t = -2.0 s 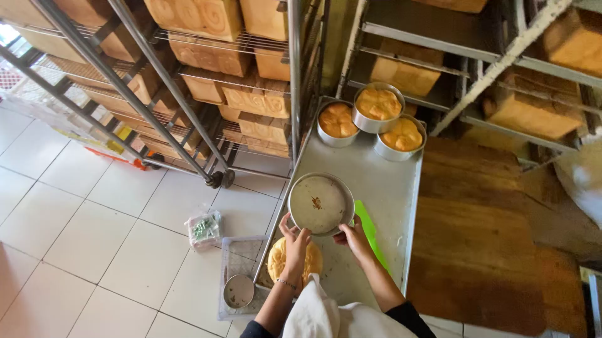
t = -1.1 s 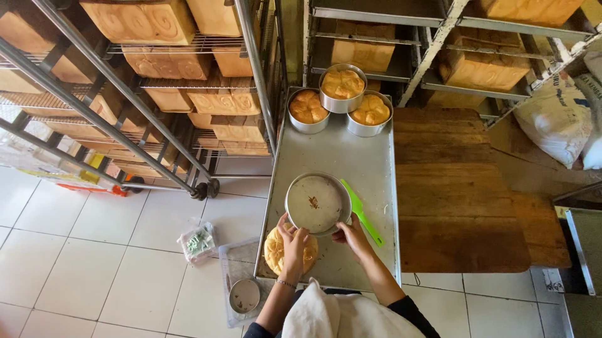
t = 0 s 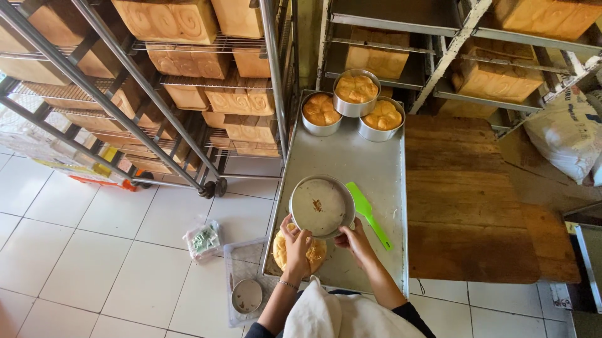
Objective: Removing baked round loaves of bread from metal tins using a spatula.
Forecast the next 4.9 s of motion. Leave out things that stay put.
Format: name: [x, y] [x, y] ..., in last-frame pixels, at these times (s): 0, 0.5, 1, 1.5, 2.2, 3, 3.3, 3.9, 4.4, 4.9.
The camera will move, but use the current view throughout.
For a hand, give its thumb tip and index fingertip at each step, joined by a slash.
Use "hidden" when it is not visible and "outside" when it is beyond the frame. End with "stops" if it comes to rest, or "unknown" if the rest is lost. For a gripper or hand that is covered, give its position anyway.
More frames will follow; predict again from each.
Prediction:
empty round metal tin: [322, 207] [322, 207] [321, 206] [323, 207] [326, 210] [385, 213] [410, 219] [436, 225] [498, 231] [553, 234]
left hand: [307, 231]/[291, 215] [307, 230]/[289, 215] [305, 230]/[290, 215] [308, 231]/[292, 217] [309, 232]/[294, 216] [365, 236]/[347, 222] [387, 242]/[367, 227] [404, 244]/[386, 227] [463, 249]/[442, 232] [511, 250]/[489, 233]
right hand: [342, 227]/[348, 216] [342, 227]/[349, 217] [342, 226]/[347, 217] [345, 226]/[348, 218] [346, 230]/[352, 218] [398, 234]/[399, 228] [419, 239]/[418, 232] [439, 248]/[439, 240] [495, 253]/[492, 244] [544, 258]/[538, 250]

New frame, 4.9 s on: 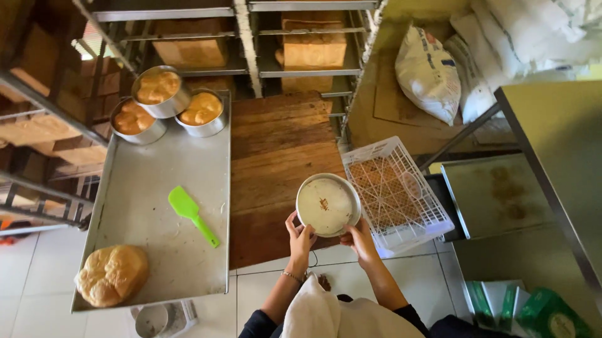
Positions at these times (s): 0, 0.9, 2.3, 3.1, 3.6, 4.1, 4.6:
empty round metal tin: [328, 205] [377, 173] [369, 175] [364, 171] stops
left hand: [311, 227]/[297, 213] [363, 188]/[350, 180] [383, 189]/[375, 187] [273, 225]/[277, 226] [198, 253]/[202, 251] [182, 252]/[187, 249] [147, 234]/[153, 230]
right hand: [346, 225]/[349, 217] [393, 186]/[393, 184] [379, 201]/[385, 208] [310, 191]/[309, 181] [226, 237]/[222, 231] [212, 235]/[208, 231] [160, 234]/[155, 230]

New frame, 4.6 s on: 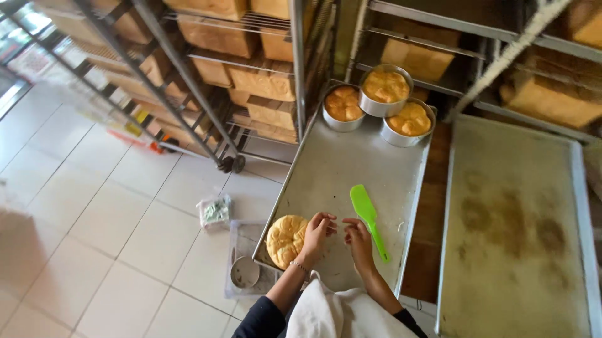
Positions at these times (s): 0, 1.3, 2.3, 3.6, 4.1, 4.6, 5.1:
round golden loaf: [290, 241] [294, 241] [337, 237] [464, 203] [469, 161] [459, 135] [457, 127]
left hand: [328, 220]/[333, 218] [287, 228]/[275, 222] [307, 209]/[316, 219] [431, 180]/[445, 187] [424, 153]/[437, 157] [432, 125]/[427, 129] [439, 120]/[424, 123]
right hand: [349, 228]/[344, 222] [320, 239]/[310, 244] [371, 230]/[349, 223] [488, 202]/[466, 196] [497, 159]/[478, 152] [482, 132]/[470, 131] [476, 124]/[467, 124]

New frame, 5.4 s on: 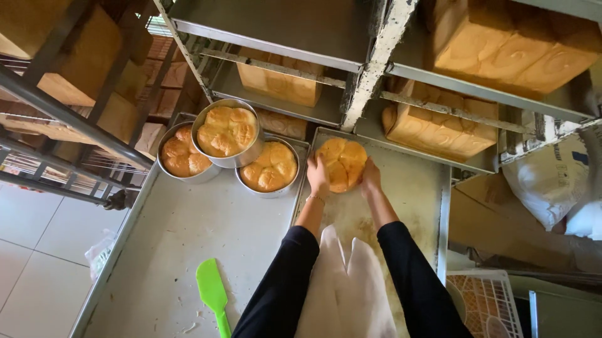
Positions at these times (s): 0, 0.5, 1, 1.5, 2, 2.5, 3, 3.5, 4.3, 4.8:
round metal tin with bread: [228, 133] [228, 133] [228, 133] [228, 133] [228, 133] [228, 133] [240, 144] [241, 147] [143, 275] outside
left hand: [321, 154]/[315, 150] [320, 165]/[312, 156] [319, 228]/[318, 224] [253, 253]/[255, 248] [221, 222]/[226, 217] [231, 181]/[234, 179] [233, 158]/[242, 170] [233, 165]/[232, 172] [133, 298]/[140, 277] outside/[64, 325]
right hand: [370, 156]/[358, 159] [364, 162]/[363, 157] [363, 191]/[364, 181] [300, 216]/[296, 210] [256, 202]/[255, 198] [250, 172]/[261, 172] [253, 158]/[254, 159] [256, 167]/[248, 167] [182, 290]/[212, 276] [205, 323]/[221, 305]

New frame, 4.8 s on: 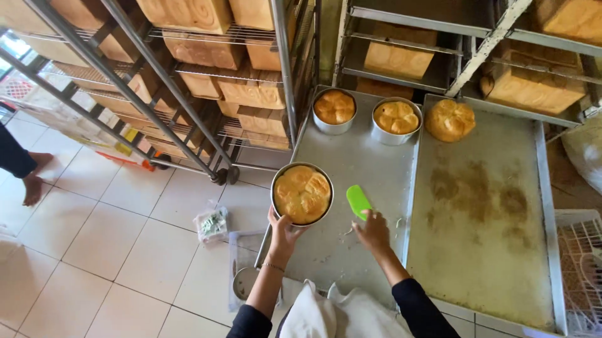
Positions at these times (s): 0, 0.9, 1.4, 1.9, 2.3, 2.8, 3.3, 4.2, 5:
round metal tin with bread: [302, 194] [293, 186] [294, 183] [294, 181] [298, 182] [304, 183] [315, 196] [326, 209] [305, 163]
green spatula: [361, 207] [377, 210] [348, 204] [345, 204] [355, 198] [354, 201] [358, 195] [317, 201] [320, 199]
left hand: [289, 218]/[276, 202] [288, 219]/[262, 186] [290, 215]/[262, 185] [289, 214]/[259, 183] [290, 214]/[263, 182] [295, 214]/[268, 180] [297, 220]/[284, 182] [306, 210]/[311, 174] [292, 190]/[273, 155]
right hand: [354, 224]/[366, 210] [369, 225]/[365, 218] [357, 233]/[365, 232] [358, 239]/[362, 215] [368, 234]/[371, 215] [365, 235]/[371, 217] [370, 215]/[373, 207] [345, 217]/[334, 203] [343, 207]/[342, 201]

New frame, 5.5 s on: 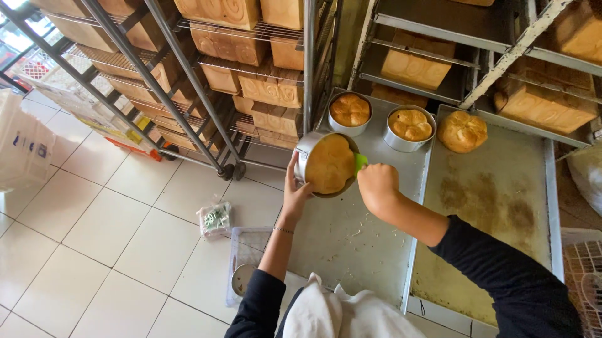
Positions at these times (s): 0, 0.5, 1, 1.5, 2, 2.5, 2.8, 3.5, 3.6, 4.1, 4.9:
round metal tin with bread: [326, 163] [326, 171] [324, 180] [328, 188] [315, 167] [318, 157] [321, 161] [323, 153] [331, 155] [344, 149] [359, 155]
green spatula: [360, 162] [346, 150] [330, 154] [312, 175] [354, 145] [359, 206] [357, 217] [352, 218] stops
left hand: [311, 186]/[296, 152] [313, 187]/[298, 156] [302, 188]/[300, 158] [304, 190]/[310, 158] [292, 188]/[284, 150] [300, 184]/[279, 153] [306, 187]/[285, 154] [314, 187]/[293, 148] [321, 188]/[301, 148] [329, 188]/[334, 151] [341, 193]/[362, 173]
right hand: [370, 178]/[371, 181] [366, 163]/[356, 153] [356, 158]/[331, 155] [338, 171]/[327, 165] [401, 146]/[395, 136] [374, 232]/[380, 225] [362, 217]/[371, 203] [362, 156]/[345, 152] [366, 155]/[347, 151] [375, 153]/[353, 140] [385, 162]/[363, 147]

